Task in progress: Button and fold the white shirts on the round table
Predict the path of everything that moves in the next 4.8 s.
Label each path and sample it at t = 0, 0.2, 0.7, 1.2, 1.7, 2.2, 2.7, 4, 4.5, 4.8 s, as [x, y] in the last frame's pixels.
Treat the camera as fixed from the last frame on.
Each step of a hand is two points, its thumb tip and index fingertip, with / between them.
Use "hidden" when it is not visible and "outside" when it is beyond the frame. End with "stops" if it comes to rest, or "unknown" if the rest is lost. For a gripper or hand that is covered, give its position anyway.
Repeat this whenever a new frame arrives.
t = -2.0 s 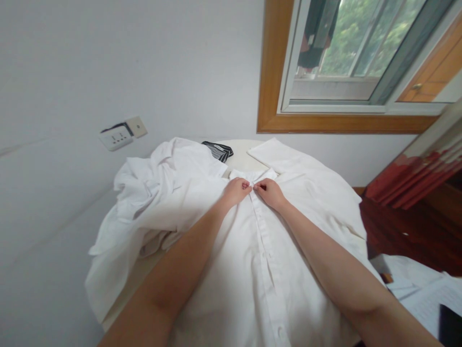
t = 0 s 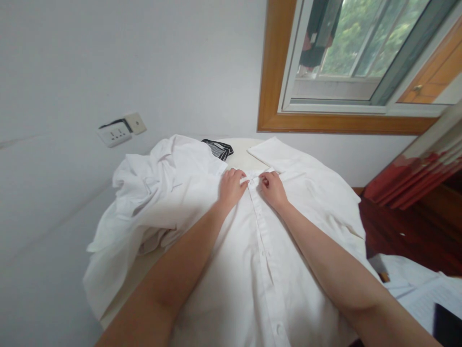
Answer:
white button-up shirt: [266, 259] [265, 259] [265, 259] [265, 259] [266, 260] [263, 246] [259, 245] [260, 264] [258, 262] [259, 259]
left hand: [246, 181]/[246, 177] [241, 180]/[247, 175] [242, 181]/[239, 170] [233, 179]/[227, 171] [234, 179]/[229, 177] [232, 161]/[230, 158] [232, 166]/[233, 161] [245, 202]/[248, 203] [245, 204]/[250, 202] [249, 202]/[250, 202]
right hand: [265, 183]/[259, 177] [268, 181]/[261, 175] [257, 186]/[260, 173] [268, 181]/[274, 173] [277, 177]/[278, 176] [275, 157]/[274, 156] [267, 164]/[267, 161] [255, 207]/[256, 201] [255, 206]/[256, 204] [257, 204]/[257, 207]

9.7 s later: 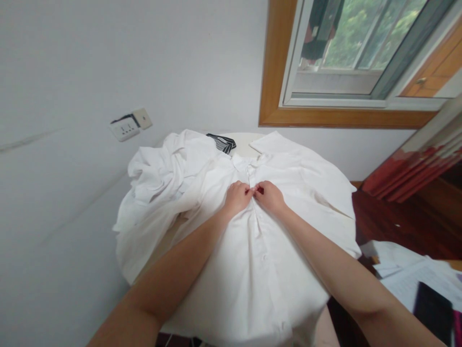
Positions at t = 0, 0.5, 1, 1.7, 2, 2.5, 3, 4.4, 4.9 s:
left hand: [252, 189]/[249, 194] [253, 189]/[251, 193] [251, 187]/[250, 193] [250, 188]/[250, 192] [250, 187]/[250, 194] [250, 187]/[251, 192] [251, 190]/[251, 193] [249, 190]/[249, 192] [249, 189]/[249, 179]
right hand: [256, 192]/[255, 193] [253, 191]/[255, 194] [256, 187]/[256, 193] [256, 189]/[256, 192] [257, 191]/[255, 192] [254, 191]/[255, 192] [256, 191]/[255, 190] [255, 186]/[255, 192] [260, 186]/[260, 178]

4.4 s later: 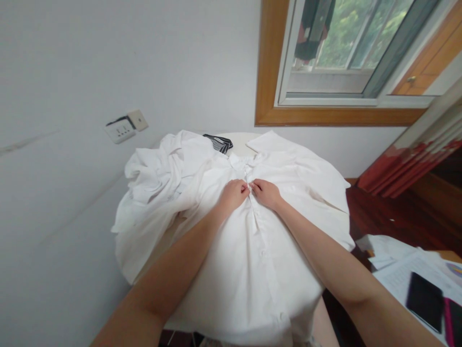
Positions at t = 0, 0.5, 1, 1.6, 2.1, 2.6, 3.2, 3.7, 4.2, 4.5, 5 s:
white button-up shirt: [258, 237] [258, 237] [256, 228] [256, 227] [255, 226] [255, 226] [257, 223] stops
left hand: [247, 189]/[246, 191] [246, 187]/[246, 178] [243, 181]/[244, 173] [241, 178]/[244, 171] [241, 178]/[243, 169] [241, 178]/[241, 168] [241, 176]/[244, 169] [242, 188]/[239, 178] [240, 183]/[237, 173] [237, 182]/[237, 173] [241, 185]/[240, 176]
right hand: [252, 185]/[252, 191] [257, 185]/[257, 177] [251, 183]/[251, 175] [251, 173]/[253, 173] [247, 169]/[248, 169] [245, 176]/[242, 175] [257, 185]/[256, 177] [254, 181]/[254, 173] [255, 189]/[257, 179] [253, 186]/[255, 176] [254, 181]/[254, 173]

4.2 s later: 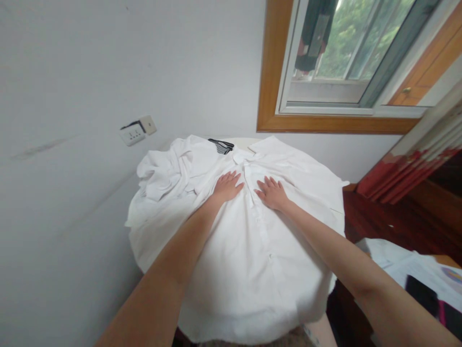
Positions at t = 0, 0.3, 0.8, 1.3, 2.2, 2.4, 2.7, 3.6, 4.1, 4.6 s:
left hand: [243, 184]/[240, 175] [240, 183]/[241, 174] [244, 186]/[243, 178] [243, 183]/[244, 177] [250, 187]/[248, 186] stops
right hand: [257, 190]/[259, 181] [255, 187]/[256, 178] [256, 182]/[256, 176] [254, 188]/[253, 189] [256, 181]/[255, 181] [253, 185]/[251, 186] stops

